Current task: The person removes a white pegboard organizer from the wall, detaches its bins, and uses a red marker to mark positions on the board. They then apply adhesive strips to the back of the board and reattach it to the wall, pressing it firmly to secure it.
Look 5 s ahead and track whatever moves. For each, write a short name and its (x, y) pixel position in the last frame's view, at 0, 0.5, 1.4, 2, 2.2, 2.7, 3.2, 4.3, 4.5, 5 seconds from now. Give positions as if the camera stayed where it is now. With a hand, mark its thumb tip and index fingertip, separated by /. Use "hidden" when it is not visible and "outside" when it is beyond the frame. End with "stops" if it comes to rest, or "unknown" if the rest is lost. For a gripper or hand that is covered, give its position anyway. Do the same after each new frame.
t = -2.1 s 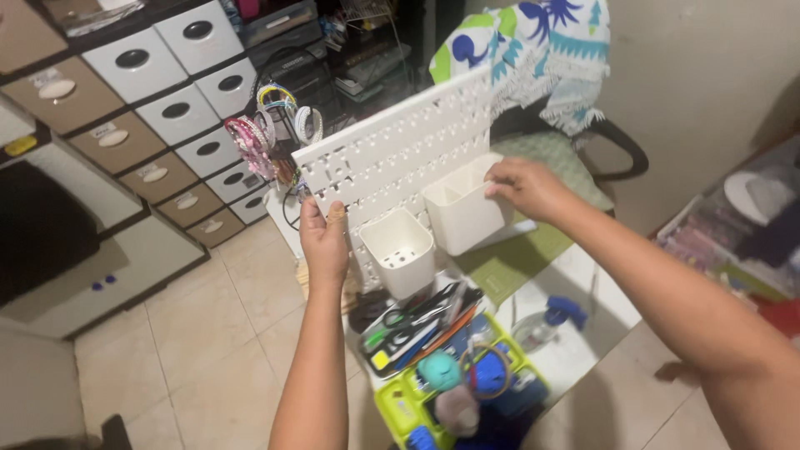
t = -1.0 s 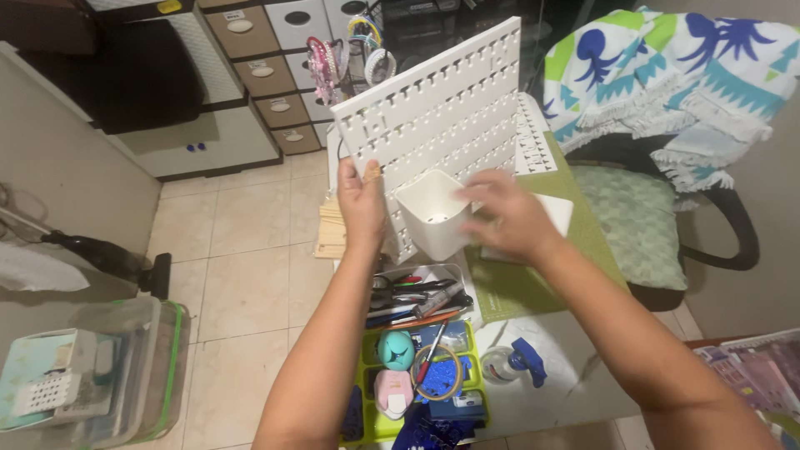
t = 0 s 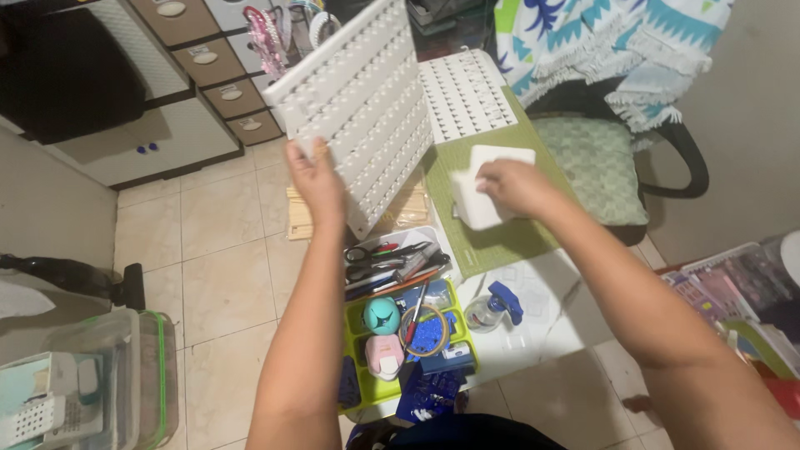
white pegboard: (360, 115) (354, 121) (345, 121) (271, 185) (233, 206) (183, 289) (139, 409) (127, 393) (82, 375) (27, 404)
white cup bin with holes: (476, 200) (474, 248) stops
clear adhesive mounting pad: hidden hidden (543, 237) (534, 234) (505, 162) (276, 241) (155, 332) (222, 297) (231, 293) (126, 356)
left hand: (322, 140)/(316, 138) (301, 156)/(295, 150) (281, 171)/(273, 163) (195, 241)/(191, 234) (158, 271)/(153, 260) (39, 348)/(50, 326) (9, 367)/(35, 359) outside outside outside
right hand: (477, 190)/(479, 183) (509, 247)/(516, 226) (545, 233)/(551, 234) (537, 221)/(538, 210) (524, 171)/(522, 155) (306, 246)/(309, 240) (187, 329)/(160, 300) (265, 275)/(270, 287) (243, 265)/(247, 275) (135, 344)/(141, 345)

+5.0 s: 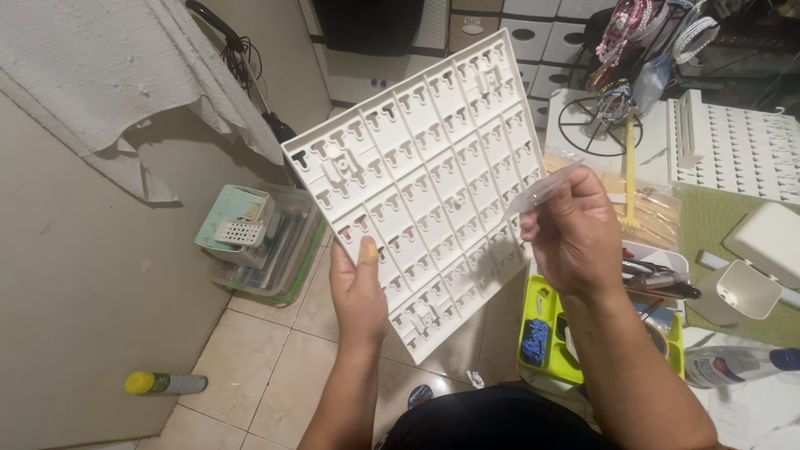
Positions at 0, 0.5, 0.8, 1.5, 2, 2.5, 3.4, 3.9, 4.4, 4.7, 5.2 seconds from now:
white pegboard: (422, 194) (431, 198) (432, 200) (442, 201) (460, 202) (483, 196) (474, 181) (486, 174) (488, 168) (478, 175) (484, 192)
clear adhesive mounting pad: (540, 191) (521, 202) (523, 209) (491, 208) (470, 208) (416, 191) (422, 199) (425, 195) (428, 194) (418, 194) (416, 187)
left hand: (367, 240)/(366, 213) (377, 246)/(380, 223) (380, 246)/(381, 223) (386, 245)/(388, 220) (404, 248)/(406, 224) (417, 251)/(424, 231) (427, 256)/(433, 233) stops
right hand: (565, 184)/(552, 189) (546, 203)/(542, 182) (549, 210)/(538, 188) (545, 222)/(505, 194) (495, 204)/(482, 198) (443, 205)/(442, 167) (448, 207)/(442, 196) (445, 208)/(452, 183) (449, 201)/(452, 175) (442, 205)/(441, 193) (433, 203)/(442, 168)

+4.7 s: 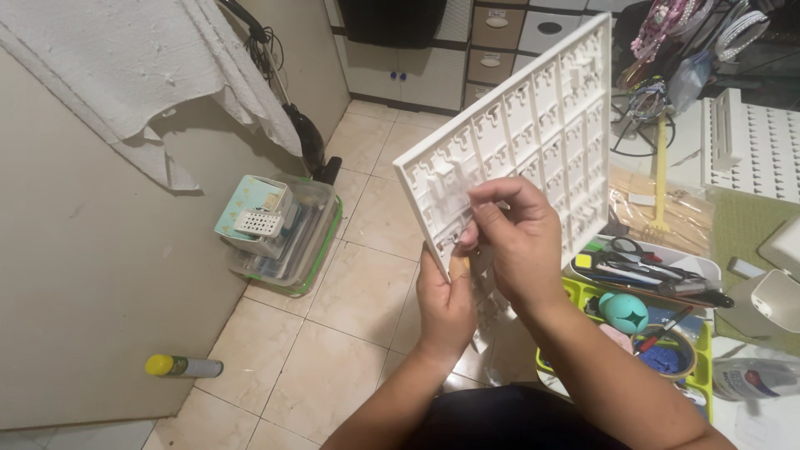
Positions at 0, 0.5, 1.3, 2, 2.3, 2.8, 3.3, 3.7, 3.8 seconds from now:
white pegboard: (512, 172) (519, 190) (525, 212) (502, 201) (504, 199) (513, 188) (512, 176) stops
clear adhesive mounting pad: (451, 190) (450, 184) (470, 195) (456, 218) (455, 217) (447, 183) (448, 184) (455, 188) (455, 187)
left hand: (457, 255)/(459, 227) (457, 255)/(462, 227) (466, 259)/(468, 235) (440, 242)/(444, 220) (442, 239)/(447, 218) stops
right hand: (476, 202)/(474, 190) (467, 199)/(477, 165) (489, 181)/(499, 180) (474, 218)/(476, 177) (474, 211)/(475, 202) (476, 191)/(480, 181) (475, 186)/(478, 179) stops

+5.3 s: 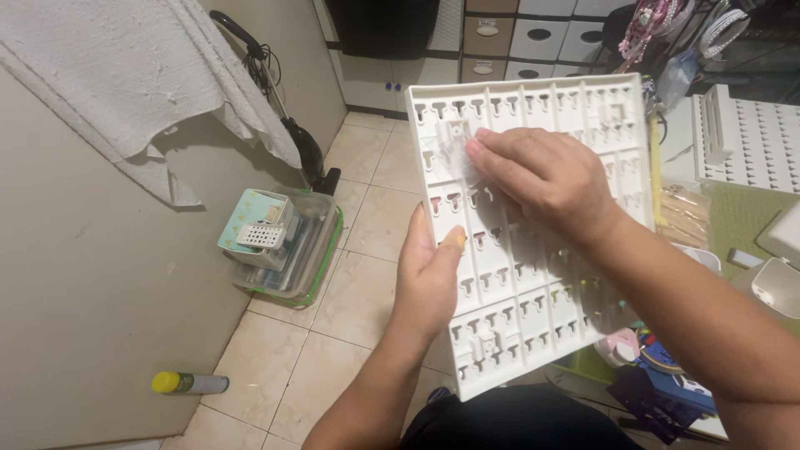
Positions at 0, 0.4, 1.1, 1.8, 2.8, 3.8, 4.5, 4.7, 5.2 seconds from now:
white pegboard: (535, 225) (511, 204) (502, 207) (529, 200) (497, 179) (496, 175) (507, 178) (523, 192) (541, 208)
clear adhesive mounting pad: (455, 150) (449, 153) (439, 154) (455, 154) (550, 162) (535, 182) (498, 155) (480, 152) (476, 161)
left hand: (459, 233)/(461, 194) (460, 240)/(453, 192) (453, 246)/(447, 205) (463, 251)/(460, 207) (446, 251)/(437, 207) (448, 254)/(437, 209) (462, 249)/(454, 204) (465, 253)/(461, 209) (464, 258)/(462, 209)
right hand: (483, 169)/(471, 147) (483, 189)/(461, 158) (483, 202)/(455, 160) (481, 187)/(469, 160) (564, 174)/(560, 163) (553, 186)/(542, 174) (509, 175)/(512, 149) (469, 212)/(478, 156) (502, 194)/(477, 155)

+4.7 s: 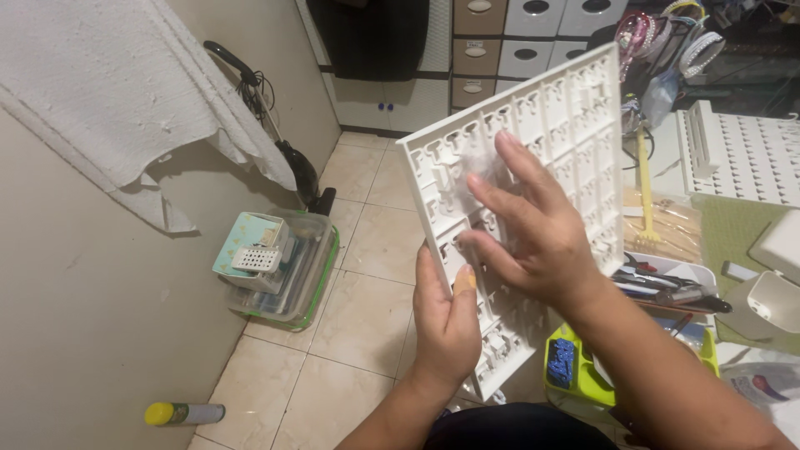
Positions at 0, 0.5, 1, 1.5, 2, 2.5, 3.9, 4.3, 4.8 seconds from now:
white pegboard: (519, 212) (537, 227) (548, 231) (538, 219) (530, 218) (526, 213) (524, 212) (533, 213) (530, 167)
clear adhesive mounting pad: (475, 175) (472, 184) (477, 185) (460, 203) (458, 203) (465, 219) (464, 202) (469, 198) (458, 132)
left hand: (464, 273)/(459, 230) (463, 279)/(460, 230) (466, 281)/(465, 233) (461, 279)/(460, 233) (466, 281)/(460, 235) (466, 286)/(462, 240) (470, 283)/(461, 239) (471, 283)/(464, 242) (474, 213)/(459, 170)
right hand: (467, 233)/(474, 179) (498, 214)/(472, 178) (498, 208)/(493, 187) (486, 232)/(474, 211) (480, 228)/(466, 210) (484, 234)/(473, 221) (468, 205)/(471, 194) (467, 206)/(474, 184) (736, 262)/(736, 268)

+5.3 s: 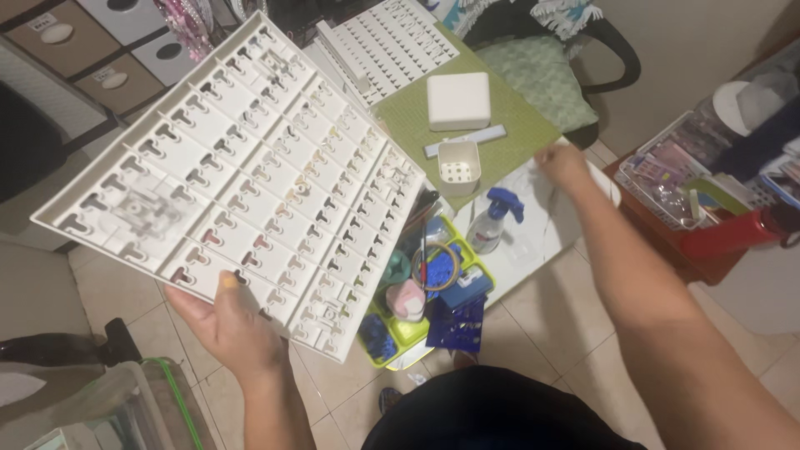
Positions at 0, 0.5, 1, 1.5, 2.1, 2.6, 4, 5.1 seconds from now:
white pegboard: (256, 194) (285, 180) (266, 211) (159, 353) outside outside outside outside
clear adhesive mounting pad: (141, 210) (185, 188) (145, 225) outside outside outside outside outside
clear adhesive mounting pad: hidden (497, 190) (496, 71) (242, 230) (57, 390) outside outside outside
left hand: (230, 279)/(175, 249) (261, 252)/(212, 227) (233, 286)/(190, 262) outside outside outside outside outside
right hand: (531, 160)/(536, 153) (491, 193)/(503, 168) (500, 84)/(503, 72) (256, 202)/(243, 189) (64, 364)/(28, 324) outside outside outside

